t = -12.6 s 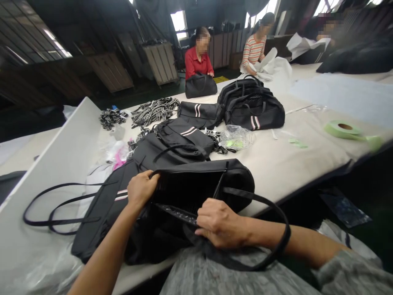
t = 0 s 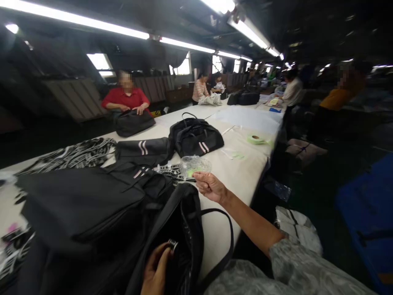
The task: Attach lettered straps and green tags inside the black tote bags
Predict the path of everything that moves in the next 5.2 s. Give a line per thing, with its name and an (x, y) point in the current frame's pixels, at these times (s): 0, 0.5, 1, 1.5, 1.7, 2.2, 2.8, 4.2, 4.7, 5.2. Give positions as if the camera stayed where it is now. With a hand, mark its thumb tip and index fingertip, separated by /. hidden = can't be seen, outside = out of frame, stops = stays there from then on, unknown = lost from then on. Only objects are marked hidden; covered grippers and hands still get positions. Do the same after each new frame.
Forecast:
black tote bag with striped trim: (175, 242) (162, 287) (173, 283) (180, 270) (177, 265) (175, 268) (172, 271) (172, 273) stops
left hand: (169, 249)/(168, 246) (162, 249)/(165, 249) (175, 253)/(178, 251) (177, 243)/(173, 238) (172, 240)/(168, 238) (184, 247)/(182, 243) (186, 247)/(183, 241) (184, 250)/(179, 250) (183, 252)/(181, 248) (182, 254)/(182, 250)
right hand: (194, 175)/(194, 177) (172, 252)/(168, 255) (182, 265)/(183, 283) (199, 234)/(195, 247) (199, 228)/(194, 233) (198, 227)/(192, 226) (192, 228)/(187, 231) (185, 243)/(185, 240) (184, 242)/(187, 238) (186, 250)/(188, 250)

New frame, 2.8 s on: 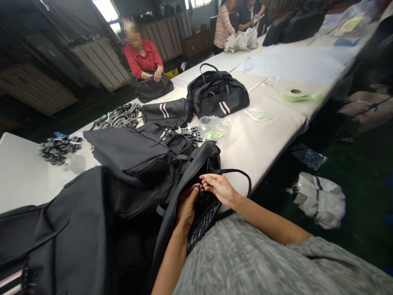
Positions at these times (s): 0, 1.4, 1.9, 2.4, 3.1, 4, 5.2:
left hand: (199, 188)/(198, 185) (198, 190)/(195, 190) (198, 191)/(196, 189) (197, 193)/(197, 190) (189, 184)/(189, 182) (197, 190)/(199, 191) (197, 184)/(194, 182)
right hand: (204, 176)/(201, 178) (199, 186)/(200, 184) (199, 185)/(201, 183) (199, 190)/(201, 191) (202, 188)/(196, 184) (202, 182)/(200, 181) (197, 185)/(197, 184)

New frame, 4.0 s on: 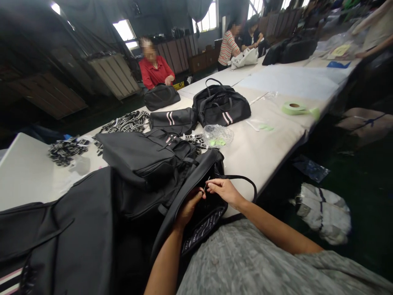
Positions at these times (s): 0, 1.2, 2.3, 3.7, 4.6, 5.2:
black tote bag with striped trim: (193, 205) (194, 204) (188, 196) (195, 188) (194, 185) (198, 184)
left hand: (203, 192)/(205, 193) (202, 187)/(199, 185) (172, 169)/(177, 175) (191, 172)/(196, 169) (190, 165)/(193, 165) (175, 185)/(179, 186)
right hand: (208, 184)/(205, 184) (202, 188)/(202, 187) (212, 201)/(212, 204) (199, 180)/(200, 183) (197, 166)/(197, 169) (195, 169)/(194, 170)

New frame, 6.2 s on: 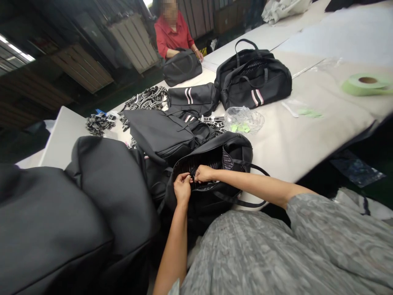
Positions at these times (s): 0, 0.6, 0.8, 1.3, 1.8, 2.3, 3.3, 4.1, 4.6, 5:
left hand: (189, 176)/(189, 174) (190, 177)/(190, 176) (190, 177)/(190, 175) (191, 177)/(190, 175) (191, 177)/(190, 175) (191, 177)/(190, 175) (194, 180)/(196, 179) (192, 174)/(190, 171) (190, 173)/(193, 174) (193, 174)/(193, 176)
right hand: (196, 181)/(196, 183) (195, 180)/(194, 183) (206, 180)/(211, 182) (198, 178)/(198, 181) (197, 180)/(194, 184) (196, 179)/(194, 183) (197, 176)/(195, 179) (192, 169)/(193, 173) (194, 174)/(195, 173) (195, 175)/(196, 173)

